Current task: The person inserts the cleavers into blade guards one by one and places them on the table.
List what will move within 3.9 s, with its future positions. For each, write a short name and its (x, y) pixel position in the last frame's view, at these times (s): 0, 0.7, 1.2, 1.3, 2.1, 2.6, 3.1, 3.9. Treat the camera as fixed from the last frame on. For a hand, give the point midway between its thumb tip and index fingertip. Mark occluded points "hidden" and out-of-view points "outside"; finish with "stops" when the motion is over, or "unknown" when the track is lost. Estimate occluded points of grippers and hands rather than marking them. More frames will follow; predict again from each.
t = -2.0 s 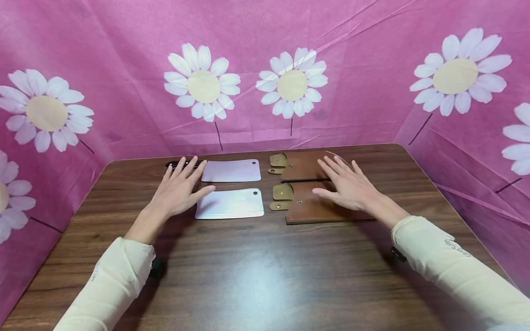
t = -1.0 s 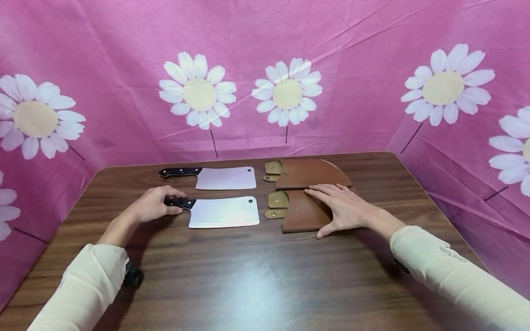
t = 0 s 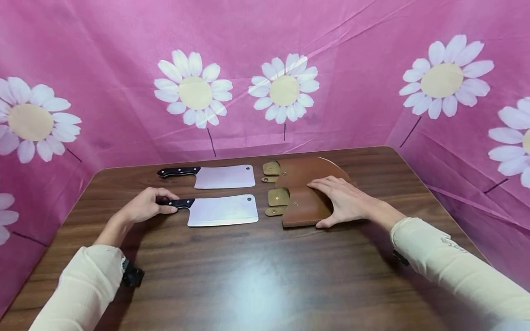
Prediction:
steel cleaver with black handle: (210, 210) (211, 203) (214, 199) (215, 198) (217, 195) (222, 194) (230, 194) (239, 194)
rectangular brown leather blade guard: (319, 206) (317, 195) (317, 195) (317, 194) (316, 193) (314, 192) (310, 192) (302, 194)
left hand: (180, 206) (177, 201) (179, 196) (180, 195) (179, 191) (185, 190) (195, 188) (206, 188)
right hand: (319, 205) (319, 196) (318, 195) (318, 194) (317, 193) (315, 193) (310, 194) (301, 194)

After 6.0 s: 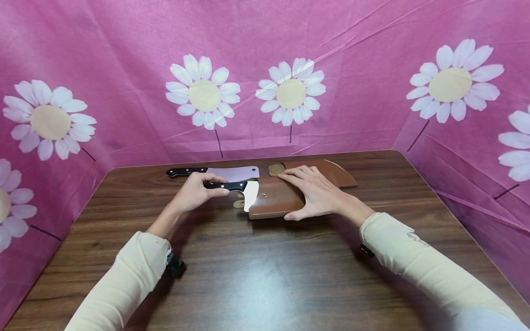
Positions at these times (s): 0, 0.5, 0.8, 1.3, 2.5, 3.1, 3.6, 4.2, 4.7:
steel cleaver with black handle: (252, 191) (250, 189) (250, 187) (248, 186) (247, 189) (246, 199) stops
rectangular brown leather blade guard: (289, 197) (287, 197) (285, 197) (284, 198) (282, 202) (281, 212) stops
left hand: (232, 188) (237, 188) (240, 188) (243, 188) (245, 192) (243, 202) stops
right hand: (287, 196) (285, 198) (283, 199) (282, 199) (279, 204) (277, 213) (277, 215) (276, 216) (275, 212)

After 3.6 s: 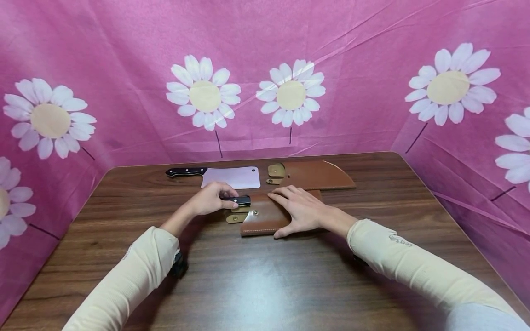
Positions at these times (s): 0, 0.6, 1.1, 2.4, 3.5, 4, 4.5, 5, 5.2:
left hand: (242, 204) (242, 205) (239, 203) (209, 169) (202, 168) (199, 171) stops
right hand: (276, 216) (275, 217) (275, 212) (297, 172) (308, 173) (308, 173) (308, 174) (309, 171) (310, 170)

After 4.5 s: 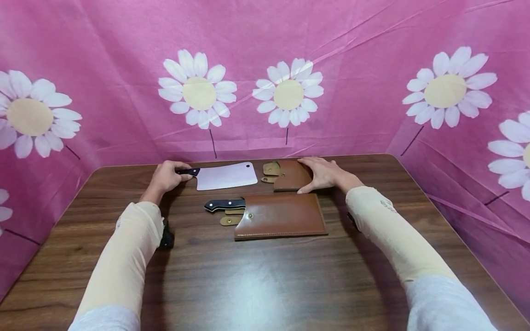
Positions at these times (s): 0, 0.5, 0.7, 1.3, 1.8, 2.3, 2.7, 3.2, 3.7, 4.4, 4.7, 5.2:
steel cleaver with black handle: (214, 177) (215, 176) (216, 176) (216, 177) (218, 179) (219, 176) (222, 175) (230, 174) (230, 174) (236, 174) (238, 174) (242, 174)
curved brown leather blade guard: (304, 175) (305, 172) (305, 170) (307, 170) (308, 172) (307, 170) (307, 171) (304, 173) (302, 173) (296, 174) (293, 174) (290, 175)
left hand: (193, 173) (194, 173) (193, 172) (193, 172) (195, 173) (196, 170) (200, 168) (207, 167) (207, 167) (214, 166) (216, 166) (221, 166)
right hand: (305, 176) (306, 173) (306, 171) (307, 169) (308, 170) (308, 169) (308, 169) (303, 172) (300, 173) (295, 173) (293, 174) (289, 174)

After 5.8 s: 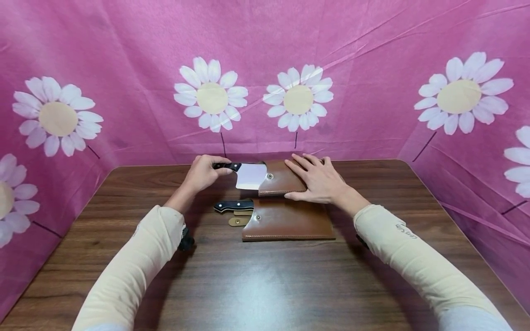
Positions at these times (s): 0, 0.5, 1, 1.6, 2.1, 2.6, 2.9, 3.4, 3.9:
curved brown leather blade guard: (294, 178) (291, 179) (289, 179) (286, 179) (286, 179) (284, 175) (282, 176) stops
left hand: (236, 167) (240, 167) (244, 166) (248, 166) (249, 166) (249, 163) (248, 165) (247, 168) (248, 170)
right hand: (291, 178) (288, 179) (285, 180) (282, 180) (283, 179) (280, 176) (278, 178) stops

